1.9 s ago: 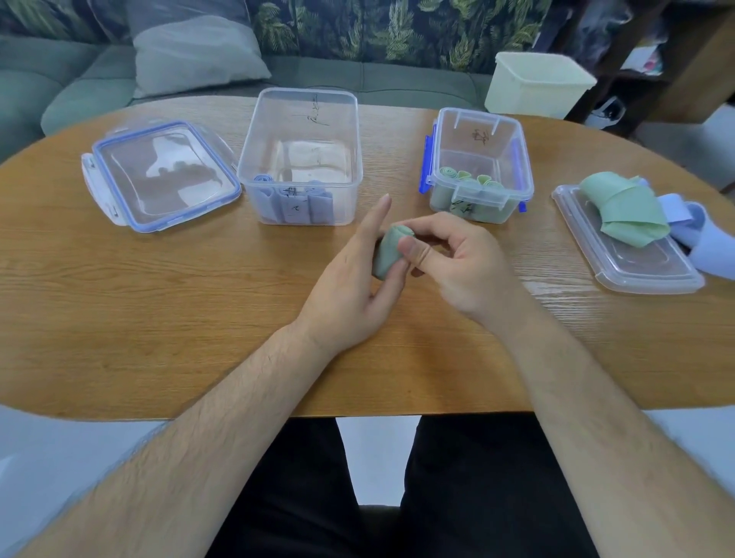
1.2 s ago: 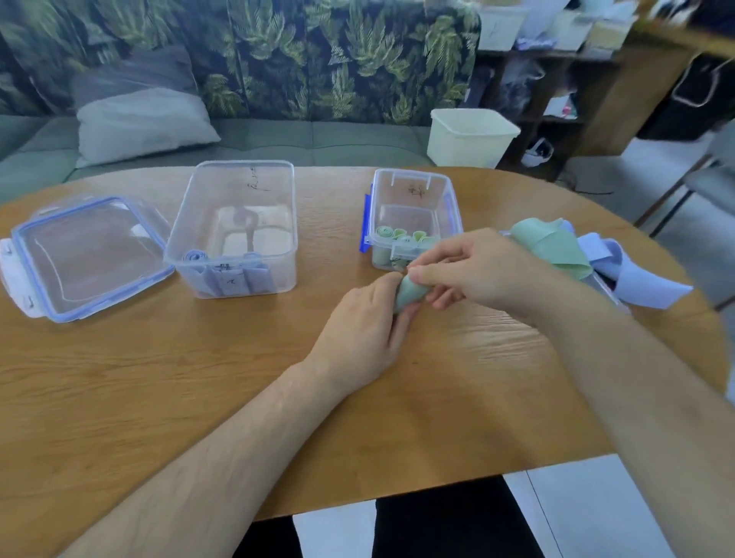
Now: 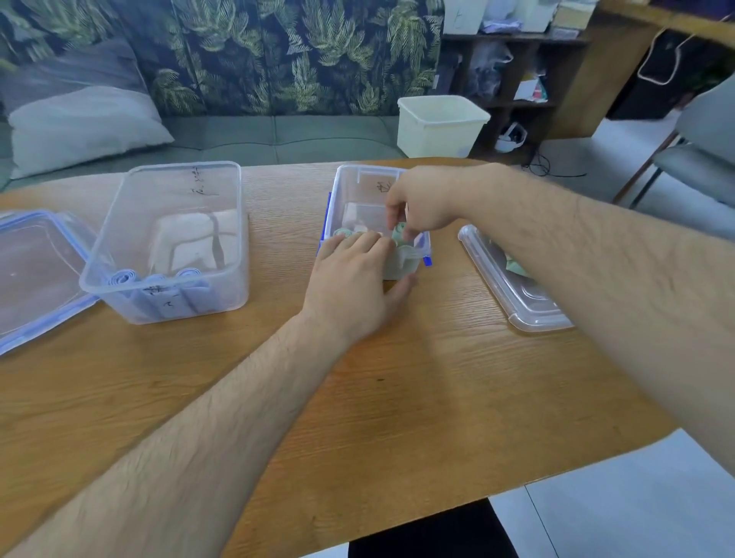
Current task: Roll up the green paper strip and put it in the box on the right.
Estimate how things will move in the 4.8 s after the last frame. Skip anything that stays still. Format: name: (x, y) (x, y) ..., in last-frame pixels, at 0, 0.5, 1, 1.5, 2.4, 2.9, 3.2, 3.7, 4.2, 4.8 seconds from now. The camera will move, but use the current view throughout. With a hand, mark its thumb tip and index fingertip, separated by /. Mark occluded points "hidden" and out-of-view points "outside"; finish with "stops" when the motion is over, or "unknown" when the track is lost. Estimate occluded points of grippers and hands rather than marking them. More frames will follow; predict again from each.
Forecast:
rolled green strip: (401, 235) (404, 246) (410, 248) (409, 252) (409, 253) (410, 246) stops
green strip marked 30: (516, 266) (516, 266) (516, 266) (516, 266) (516, 266) (516, 266) (523, 228) (553, 215) (547, 265) (244, 364)
left hand: (409, 269)/(386, 259) (392, 268)/(381, 267) (395, 260)/(389, 256) (397, 256)/(394, 241) (395, 249)/(390, 243) (413, 234)/(414, 245) (500, 260)/(497, 266) (531, 256)/(526, 207) (488, 256)/(499, 259) (202, 307)/(217, 340)
right hand: (403, 237)/(392, 228) (395, 244)/(405, 231) (403, 231)/(400, 235) (395, 236)/(394, 239) (410, 225)/(406, 238) (435, 225)/(436, 248) (519, 251)/(511, 243) (558, 231)/(551, 225) (535, 198)/(531, 195) (248, 242)/(294, 263)

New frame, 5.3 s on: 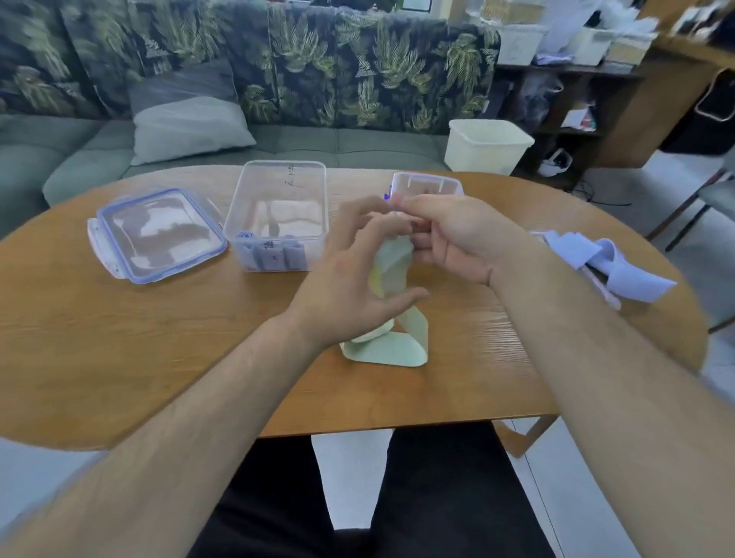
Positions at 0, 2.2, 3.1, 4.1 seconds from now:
green strip marked 30: (393, 288) (357, 288) (360, 301) (359, 302)
left hand: (417, 282)/(401, 230) (375, 311)/(395, 317) (379, 350)/(395, 396) (352, 300)/(341, 273)
right hand: (393, 203)/(384, 212) (366, 203)/(359, 197) (358, 294)/(351, 276) (375, 299)/(378, 271)

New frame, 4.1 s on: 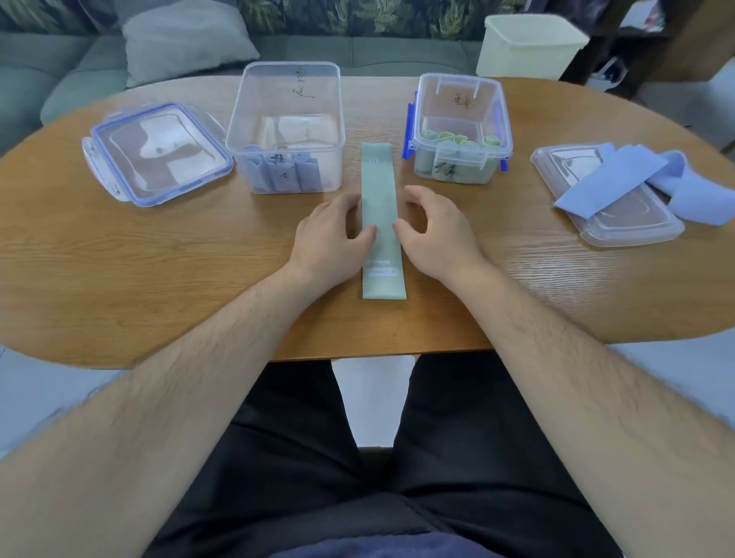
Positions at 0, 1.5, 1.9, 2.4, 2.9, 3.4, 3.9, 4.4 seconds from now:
left hand: (373, 222)/(359, 192) (374, 310)/(367, 301) (378, 294)/(368, 297) (364, 288)/(370, 293) (357, 299)/(360, 303) (367, 290)/(369, 294) (350, 276)/(365, 279) (365, 290)/(358, 290)
right hand: (398, 221)/(402, 190) (392, 311)/(395, 303) (381, 299)/(391, 304) (388, 290)/(388, 295) (394, 298)/(391, 303) (384, 290)/(384, 296) (393, 275)/(384, 284) (399, 298)/(394, 291)

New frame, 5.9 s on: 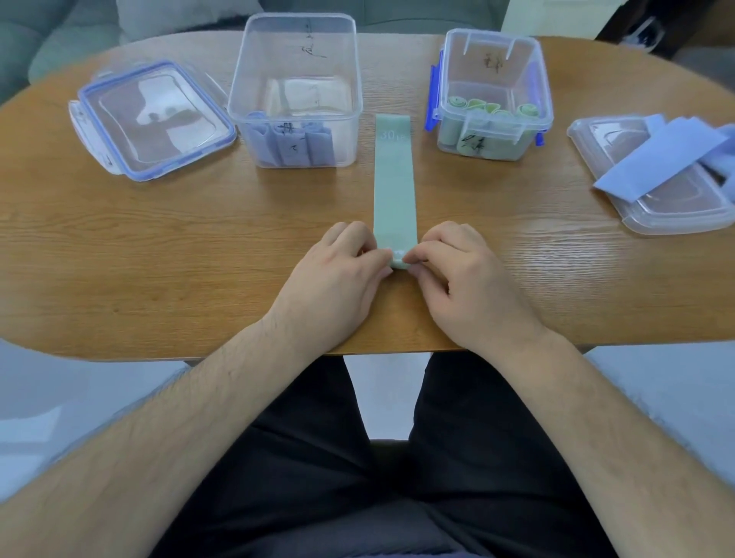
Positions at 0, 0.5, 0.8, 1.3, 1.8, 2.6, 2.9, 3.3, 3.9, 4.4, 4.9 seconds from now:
green strip marked 30: (395, 193) (396, 189) (395, 187) (396, 183) (397, 186) (396, 184) (396, 183) (396, 181) (395, 177) (394, 171) (399, 192)
left hand: (382, 262)/(382, 257) (388, 253)/(378, 255) (383, 252)/(382, 244) (384, 239)/(377, 245) (386, 242)/(381, 240) (390, 239)/(383, 235) (392, 245)/(383, 229) (388, 233)/(391, 213) (391, 232)/(385, 217) (390, 210)/(377, 202) (387, 233)/(380, 221)
right hand: (417, 261)/(410, 259) (420, 258)/(413, 252) (422, 250)/(410, 248) (417, 248)/(410, 238) (415, 247)/(415, 243) (412, 244)/(412, 234) (411, 238)/(410, 232) (413, 225)/(410, 229) (418, 226)/(413, 219) (415, 197)/(411, 201) (413, 234)/(414, 224)

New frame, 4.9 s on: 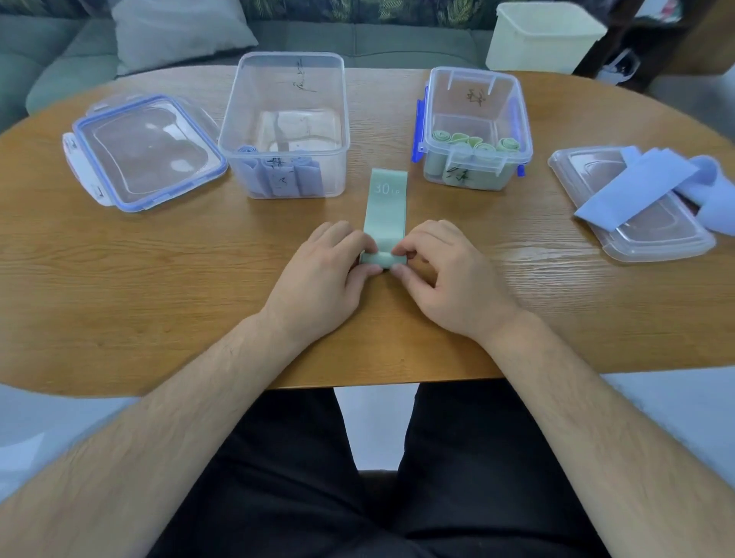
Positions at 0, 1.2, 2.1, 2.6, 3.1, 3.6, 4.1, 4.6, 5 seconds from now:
green strip marked 30: (385, 223) (393, 226) (395, 221) (400, 210) (402, 203) (393, 220) (394, 231) (411, 217) (456, 202)
left hand: (374, 262)/(367, 251) (385, 247)/(380, 228) (384, 241)/(387, 219) (387, 219)/(385, 204) (396, 220)/(392, 195) (407, 226)/(390, 211) (408, 241)/(404, 210) (430, 224)/(407, 198) (473, 213)/(472, 163)
right hand: (399, 264)/(400, 254) (409, 234)/(407, 241) (408, 232)/(409, 227) (403, 227)/(413, 206) (406, 208)/(411, 196) (431, 195)/(408, 223) (395, 229)/(380, 228) (417, 209)/(422, 211) (460, 203)/(452, 177)

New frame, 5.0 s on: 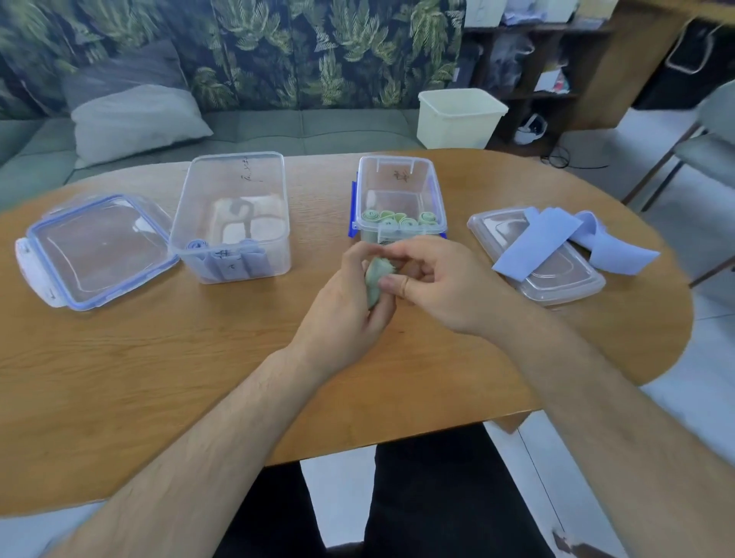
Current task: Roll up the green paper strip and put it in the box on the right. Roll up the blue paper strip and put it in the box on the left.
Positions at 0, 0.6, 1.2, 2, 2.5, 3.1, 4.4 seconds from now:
green strip marked 30: (378, 280) (396, 269) (381, 216) (369, 197) (371, 204) (371, 201) (380, 198)
left hand: (393, 288)/(386, 248) (405, 273)/(388, 275) (396, 232)/(384, 231) (386, 229)/(355, 204) (385, 229)/(356, 203) (387, 222)/(360, 200) (493, 252)/(496, 247)
right hand: (381, 280)/(374, 258) (395, 272)/(389, 244) (390, 211)/(383, 199) (366, 211)/(370, 196) (372, 194)/(375, 204) (378, 193)/(375, 197) (500, 271)/(501, 265)

